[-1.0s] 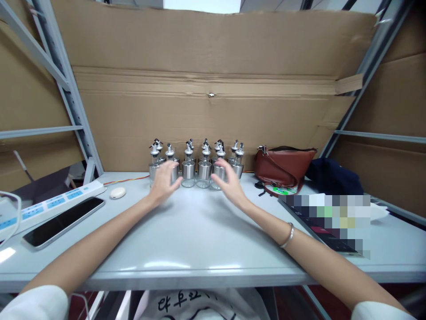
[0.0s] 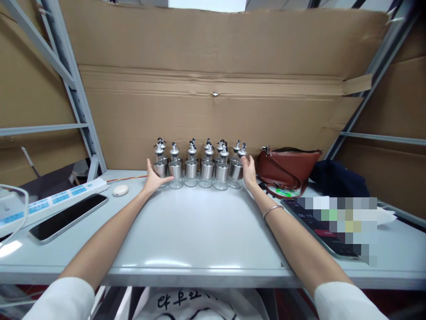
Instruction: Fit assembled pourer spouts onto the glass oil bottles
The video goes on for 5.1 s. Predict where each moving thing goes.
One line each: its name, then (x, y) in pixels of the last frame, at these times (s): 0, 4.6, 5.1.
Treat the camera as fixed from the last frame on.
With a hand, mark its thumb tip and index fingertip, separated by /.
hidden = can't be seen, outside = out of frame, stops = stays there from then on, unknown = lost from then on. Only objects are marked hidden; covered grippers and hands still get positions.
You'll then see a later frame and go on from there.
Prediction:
glass oil bottle with steel sleeve: (160, 170) (211, 217) (208, 216)
silver pourer spout with black stopper: (159, 149) (215, 177) (214, 175)
left hand: (173, 177)/(147, 159) (224, 182)/(218, 186) (222, 179)/(218, 184)

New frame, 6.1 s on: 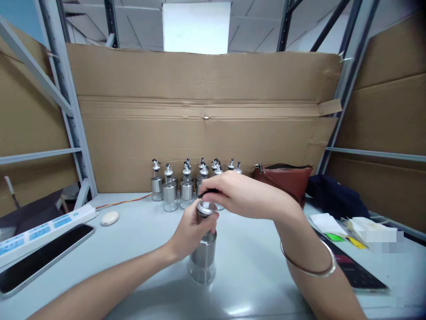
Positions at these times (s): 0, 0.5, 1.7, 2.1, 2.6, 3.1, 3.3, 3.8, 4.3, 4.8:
glass oil bottle with steel sleeve: (204, 251) (203, 251) (187, 239) (156, 204) (154, 194) stops
silver pourer spout with black stopper: (207, 205) (204, 206) (217, 193) (231, 192) (221, 200) (189, 217) (192, 229) (193, 234) (196, 248) (190, 236)
small black spout lever: (207, 193) hidden (217, 180) (232, 177) (221, 186) (191, 208) (192, 213) (196, 224) (211, 213) (214, 214)
left hand: (220, 213)/(212, 215) (216, 215)/(210, 218) (201, 201)/(194, 207) (159, 186)/(154, 178) (162, 199)/(143, 184) (178, 209)/(172, 195) (203, 231)/(200, 226) (203, 241)/(202, 246) (200, 259)/(196, 242) (192, 245)/(188, 231)
right hand: (206, 195)/(208, 206) (195, 194)/(206, 204) (215, 182)/(218, 188) (231, 177)/(230, 186) (221, 187)/(220, 195) (192, 208)/(190, 213) (195, 223)/(193, 228) (190, 227)/(201, 228) (212, 217)/(211, 216) (219, 215)/(213, 213)

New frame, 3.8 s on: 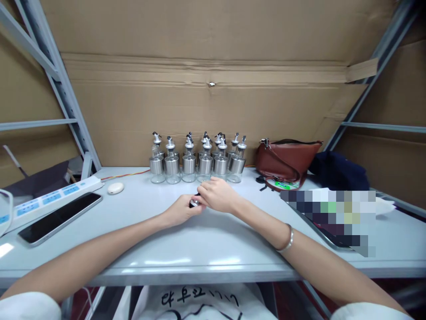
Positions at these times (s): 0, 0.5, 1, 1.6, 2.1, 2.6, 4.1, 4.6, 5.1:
silver pourer spout with black stopper: (194, 202) (198, 214) (192, 204) (192, 202) (195, 201) (195, 200) (193, 189) (192, 186) (191, 184)
small black spout lever: (198, 194) (213, 185) (215, 186) (213, 190) (217, 187) (215, 187) (210, 186) (203, 182) (202, 182)
left hand: (204, 208)/(203, 212) (201, 222)/(197, 209) (194, 211)/(190, 200) (194, 205)/(191, 199) (192, 201)/(193, 202) (191, 206)/(195, 200) (190, 192)/(190, 190) (188, 190)/(189, 187) (187, 187)/(187, 185)
right hand: (192, 196)/(202, 197) (213, 189)/(212, 187) (219, 187)/(214, 185) (221, 187)/(217, 191) (219, 190)/(216, 192) (218, 188)/(214, 192) (198, 187)/(202, 188) (203, 184)/(199, 184) (201, 185)/(199, 185)

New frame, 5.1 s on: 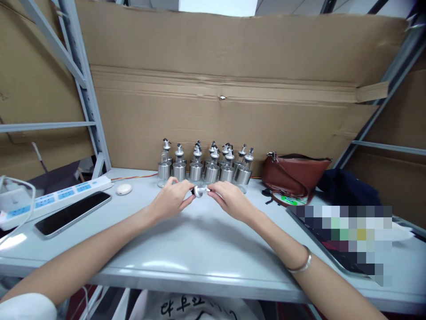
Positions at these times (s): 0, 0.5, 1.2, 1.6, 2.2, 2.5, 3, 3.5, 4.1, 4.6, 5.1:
silver pourer spout with black stopper: (198, 191) (200, 194) (203, 198) (203, 202) (206, 195) (205, 195) (199, 199) (195, 198) (196, 195) (196, 193) (198, 199)
small black spout lever: (209, 190) (210, 189) hidden hidden hidden (218, 197) (213, 199) (207, 200) (208, 196) stops
left hand: (194, 194)/(194, 192) (197, 199)/(195, 192) (200, 206)/(205, 196) (200, 207)/(204, 201) (203, 193)/(201, 198) (199, 190)/(207, 197) (196, 188)/(200, 208) (196, 186)/(188, 210) (194, 185)/(191, 198) (195, 186)/(189, 192) (201, 208)/(200, 189)
right hand: (208, 194)/(206, 193) (209, 191)/(209, 195) (210, 192)/(209, 195) (210, 191)/(213, 201) (214, 186)/(217, 200) (218, 186)/(221, 201) (211, 196)/(215, 208) (208, 200)/(206, 202) (209, 195)/(205, 199) (208, 198)/(204, 198) (208, 196)/(207, 198)

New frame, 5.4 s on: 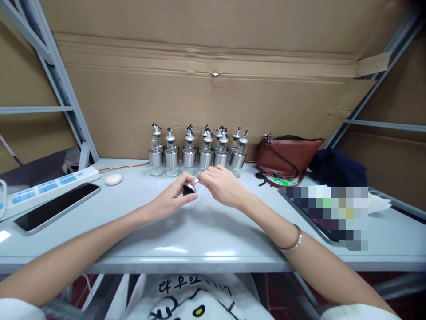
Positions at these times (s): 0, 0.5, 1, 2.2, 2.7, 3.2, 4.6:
silver pourer spout with black stopper: (190, 188) (184, 181) (195, 188) (191, 204) (187, 206) (197, 185) (196, 200)
left hand: (198, 195)/(194, 189) (187, 183)/(185, 182) (194, 191)/(193, 187) (200, 189)/(196, 203) (200, 193)/(194, 208) (193, 180)/(191, 184) (189, 202)/(188, 208)
right hand: (199, 181)/(201, 186) (195, 180)/(197, 185) (198, 182)/(204, 194) (197, 182)/(200, 200) (201, 189)/(203, 202) (191, 191)/(193, 186) (201, 201)/(193, 199)

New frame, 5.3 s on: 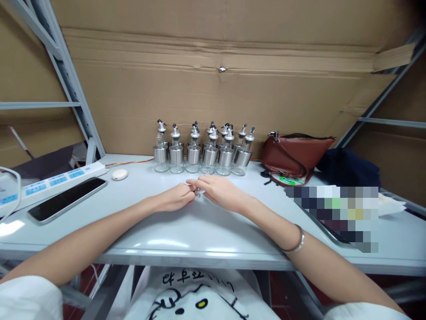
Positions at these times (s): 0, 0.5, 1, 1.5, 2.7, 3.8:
silver pourer spout with black stopper: (198, 190) (197, 186) (199, 181) (199, 180) (200, 189) (200, 183)
left hand: (193, 195)/(187, 203) (196, 185)/(188, 194) (197, 180)/(191, 189) (197, 177)/(189, 189) (190, 189)/(189, 196) (192, 182)/(190, 188)
right hand: (204, 189)/(188, 183) (199, 190)/(197, 182) (201, 181)/(200, 179) (200, 179)/(202, 184) (196, 189)/(205, 195) (198, 182)/(201, 184)

